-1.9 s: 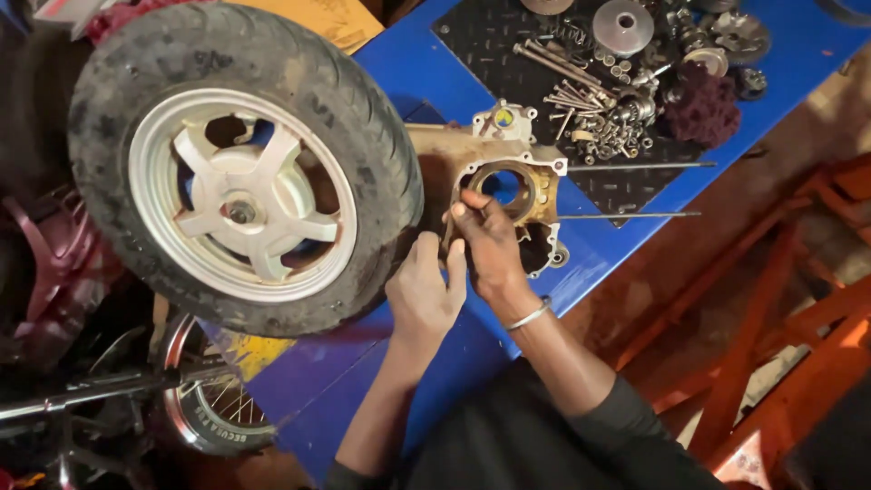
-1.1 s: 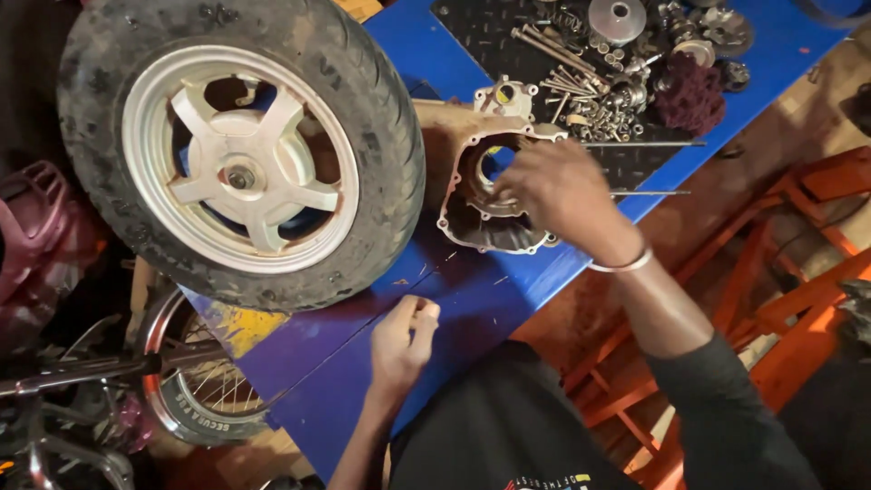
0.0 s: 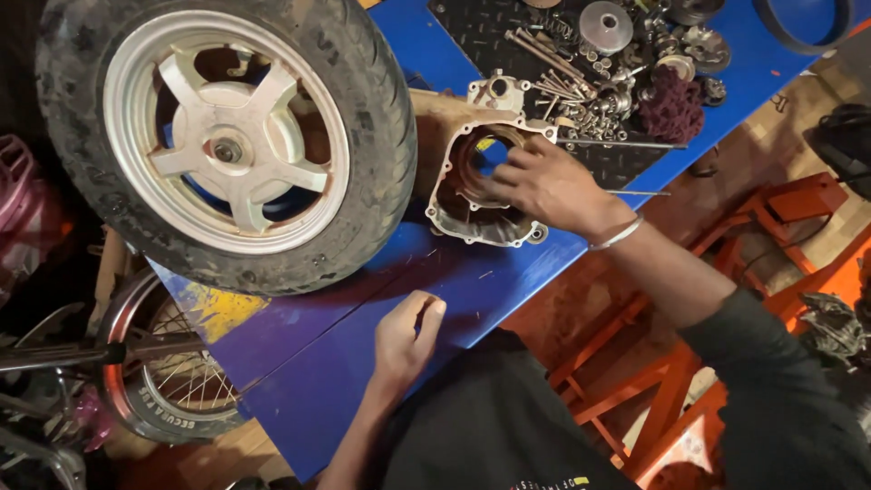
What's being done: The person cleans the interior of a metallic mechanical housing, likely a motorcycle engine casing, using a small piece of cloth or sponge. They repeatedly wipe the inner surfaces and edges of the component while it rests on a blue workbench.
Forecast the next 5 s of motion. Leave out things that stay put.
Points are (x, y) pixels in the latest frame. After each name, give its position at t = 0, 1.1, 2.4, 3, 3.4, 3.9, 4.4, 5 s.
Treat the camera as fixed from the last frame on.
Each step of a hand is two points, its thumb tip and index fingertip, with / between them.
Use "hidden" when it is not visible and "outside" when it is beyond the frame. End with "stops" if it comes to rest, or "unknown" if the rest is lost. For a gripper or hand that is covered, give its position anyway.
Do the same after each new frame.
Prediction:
small flat grey-brown cleaning piece: hidden (463, 230) (466, 249) (487, 235) (482, 238) (482, 236) (475, 235) (474, 235)
left hand: (440, 304)/(436, 305) (447, 326)/(448, 329) (441, 345)/(440, 347) (431, 336)/(430, 339) (464, 342)/(464, 349) (460, 342)/(458, 344) (464, 341)/(464, 346) (466, 341)/(465, 343)
right hand: (510, 192)/(484, 181) (472, 234)/(473, 228) (496, 252)/(468, 235) (512, 234)/(485, 227) (507, 235)/(477, 229) (506, 230)/(477, 228) (500, 230)/(469, 227) (497, 228)/(469, 227)

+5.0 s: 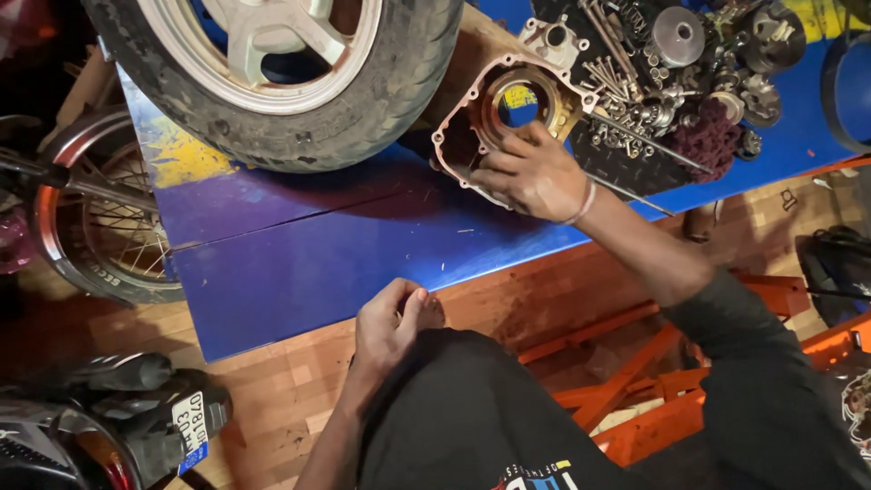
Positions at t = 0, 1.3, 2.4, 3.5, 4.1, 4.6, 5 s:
small flat grey-brown cleaning piece: (472, 186) (480, 186) (484, 191) (491, 192) (466, 173) stops
right hand: (497, 190)/(470, 175) (499, 194)/(481, 180) (500, 195)/(483, 181) (507, 200)/(500, 184) (485, 189)/(478, 176) (484, 186)/(457, 166) (469, 185)/(465, 175)

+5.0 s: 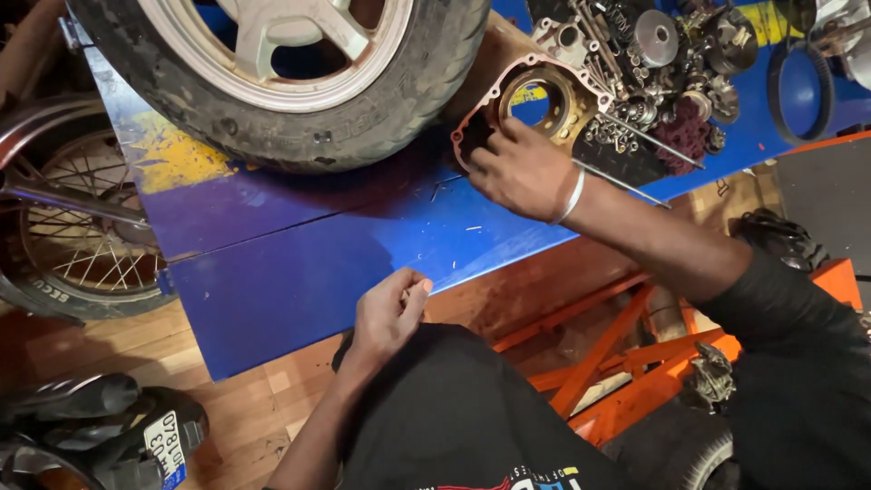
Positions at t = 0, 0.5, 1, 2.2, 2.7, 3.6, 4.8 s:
small flat grey-brown cleaning piece: (479, 177) (484, 180) (492, 181) (496, 189) (484, 176) (476, 174) (499, 190)
left hand: (426, 282)/(425, 288) (434, 278)/(429, 279) (480, 236)/(483, 184) (468, 259)/(463, 247) (467, 254)/(464, 243) (462, 256)/(460, 244) (463, 273)/(461, 267)
right hand: (485, 184)/(478, 174) (496, 176)/(494, 172) (499, 187)/(503, 181) (499, 196)/(506, 191) (493, 190)/(491, 182) (488, 192)/(484, 180) (497, 201)/(503, 193)

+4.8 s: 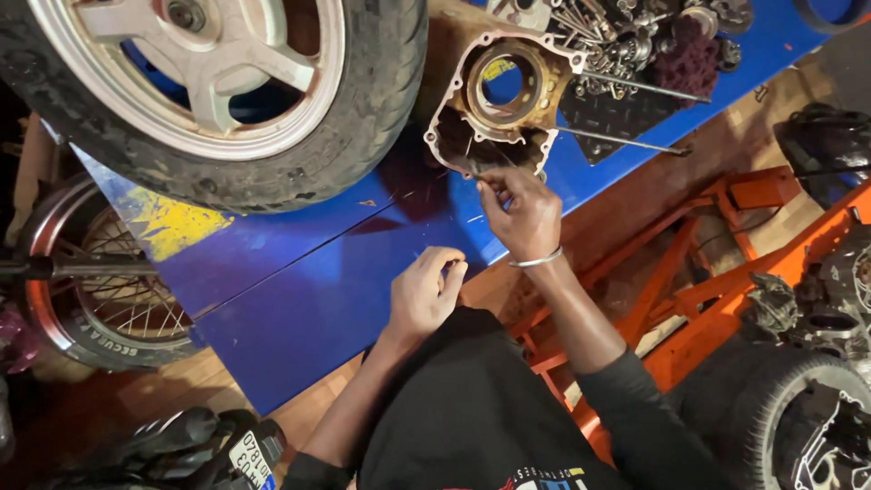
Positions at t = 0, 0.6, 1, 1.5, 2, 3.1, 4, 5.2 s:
small flat grey-brown cleaning piece: (479, 173) (478, 173) (458, 169) (474, 177) (484, 173) (492, 171) hidden (574, 122)
left hand: (463, 265)/(459, 259) (458, 270)/(454, 264) (460, 271)/(458, 266) (459, 276)/(456, 269) (464, 281)/(461, 274) (446, 283)/(446, 276) (449, 276)/(449, 272) (459, 274)/(456, 272)
right hand: (479, 185)/(484, 175) (479, 183)/(483, 179) (472, 182)/(467, 175) (468, 189)/(475, 184) (495, 191)/(500, 189) (497, 192)/(506, 182) (587, 102)/(592, 90) (589, 129)/(587, 116)

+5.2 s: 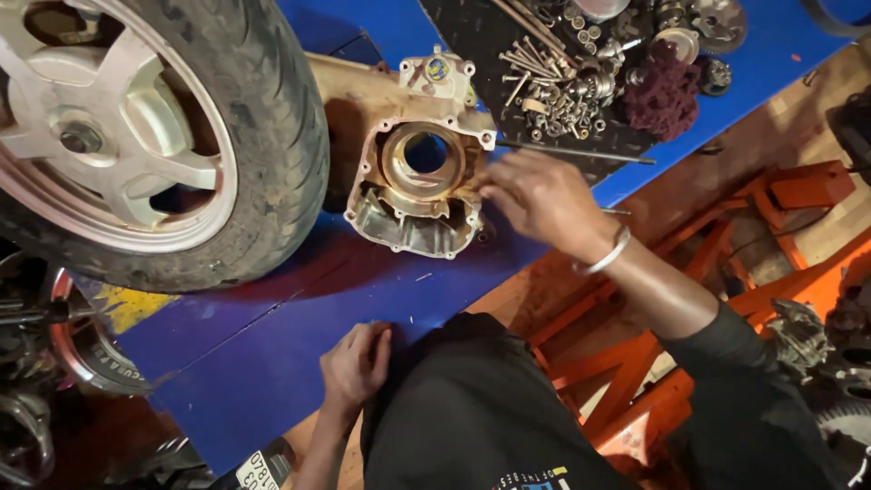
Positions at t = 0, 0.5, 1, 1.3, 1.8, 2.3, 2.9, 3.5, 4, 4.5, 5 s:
small flat grey-brown cleaning piece: (471, 186) (470, 192) (474, 192) (471, 189) (467, 183) (464, 134) (465, 124) (456, 121) (386, 94) (366, 120) (416, 106)
right hand: (488, 192)/(485, 178) (489, 196)/(489, 184) (492, 198)/(492, 187) (494, 198)/(489, 187) (484, 191)/(481, 181) (476, 135)/(475, 122) (476, 102)/(467, 105) (476, 104)/(454, 108) (396, 81)/(379, 75) (376, 119)/(365, 111) (423, 100)/(413, 95)

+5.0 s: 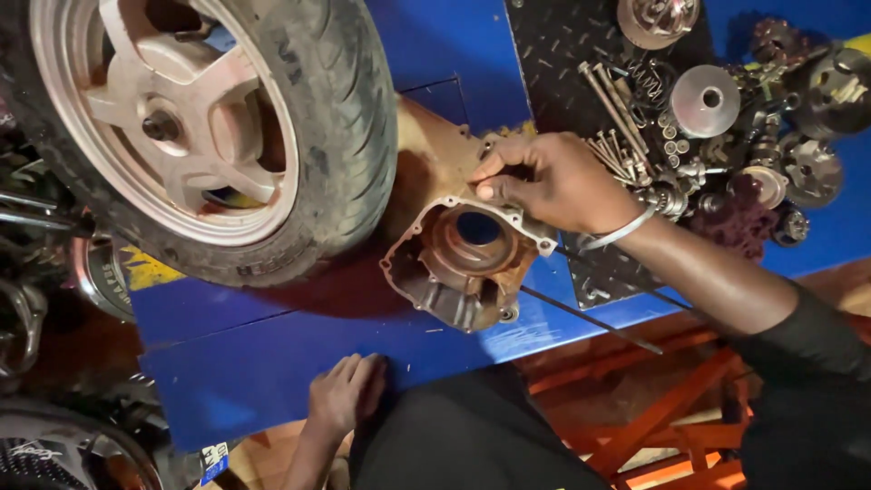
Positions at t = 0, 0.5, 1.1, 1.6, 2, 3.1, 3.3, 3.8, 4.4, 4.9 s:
small flat grey-brown cleaning piece: (475, 192) (485, 198) (442, 353) (405, 371) (384, 323) (336, 366) (338, 367) (336, 372) (353, 370) (344, 368)
left hand: (378, 370)/(376, 357) (378, 377)/(376, 364) (374, 364)/(370, 350) (403, 362)/(399, 357) (361, 319)/(380, 301) (321, 339)/(351, 340) (324, 340)/(353, 342) (321, 344)/(352, 345) (341, 342)/(371, 345) (333, 341)/(356, 340)
right hand: (484, 191)/(476, 179) (495, 197)/(489, 186) (465, 361)/(458, 359) (407, 425)/(404, 379) (484, 236)/(489, 234) (475, 232)/(470, 232) (467, 228)/(463, 225) (470, 227)/(461, 223) (454, 241)/(443, 234) (457, 240)/(455, 241)

